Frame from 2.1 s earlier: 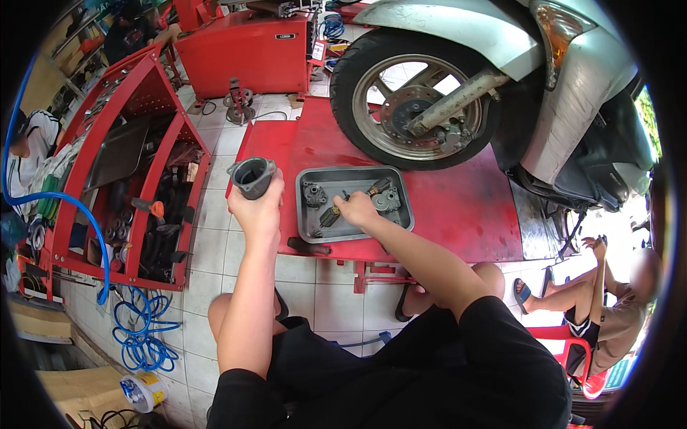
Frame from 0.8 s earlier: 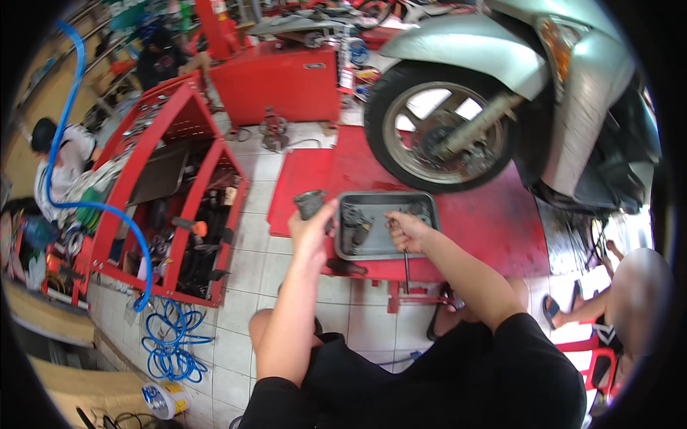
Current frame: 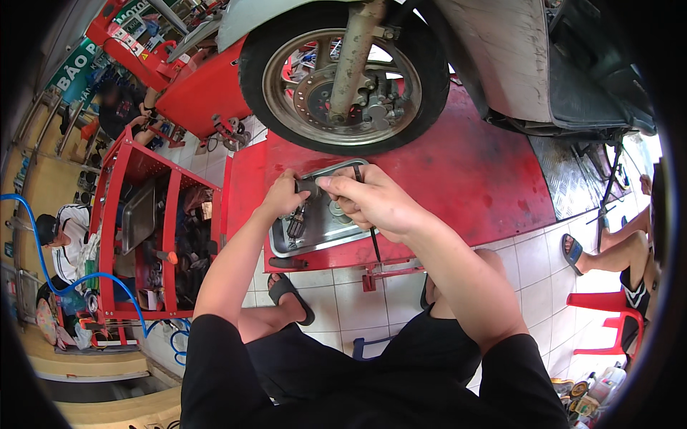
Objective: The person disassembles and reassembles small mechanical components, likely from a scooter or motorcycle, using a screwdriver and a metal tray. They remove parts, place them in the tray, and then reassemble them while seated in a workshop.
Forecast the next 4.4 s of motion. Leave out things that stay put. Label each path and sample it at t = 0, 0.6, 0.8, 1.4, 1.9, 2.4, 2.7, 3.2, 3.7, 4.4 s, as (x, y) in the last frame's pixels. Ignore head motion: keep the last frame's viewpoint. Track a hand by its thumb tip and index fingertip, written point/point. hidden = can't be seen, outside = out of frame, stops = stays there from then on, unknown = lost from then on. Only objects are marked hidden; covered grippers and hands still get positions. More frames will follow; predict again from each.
cylindrical metal motor housing: (294, 184) (296, 191) (296, 193) (298, 200) (292, 201) stops
long black screwdriver: (367, 214) (364, 217) (365, 218) (361, 210) (356, 279) (346, 261) (353, 202) (365, 197) (350, 201) (345, 241)
left hand: (306, 193)/(296, 176) (297, 199)/(300, 182) (298, 201)/(299, 182) (305, 209)/(292, 186) (285, 231)/(272, 223) (296, 235)/(283, 229) (296, 239)/(283, 234) (295, 238)/(283, 234) (287, 242)/(276, 235) (289, 243)/(278, 238)
right hand: (321, 176)/(343, 197) (311, 195)/(335, 211) (312, 196)/(335, 211) (337, 183)/(333, 187) (322, 251)/(331, 258) (325, 227)/(324, 232) (342, 203)/(339, 204) (355, 193)/(349, 196) (346, 209)/(353, 209) (341, 250)/(350, 250)

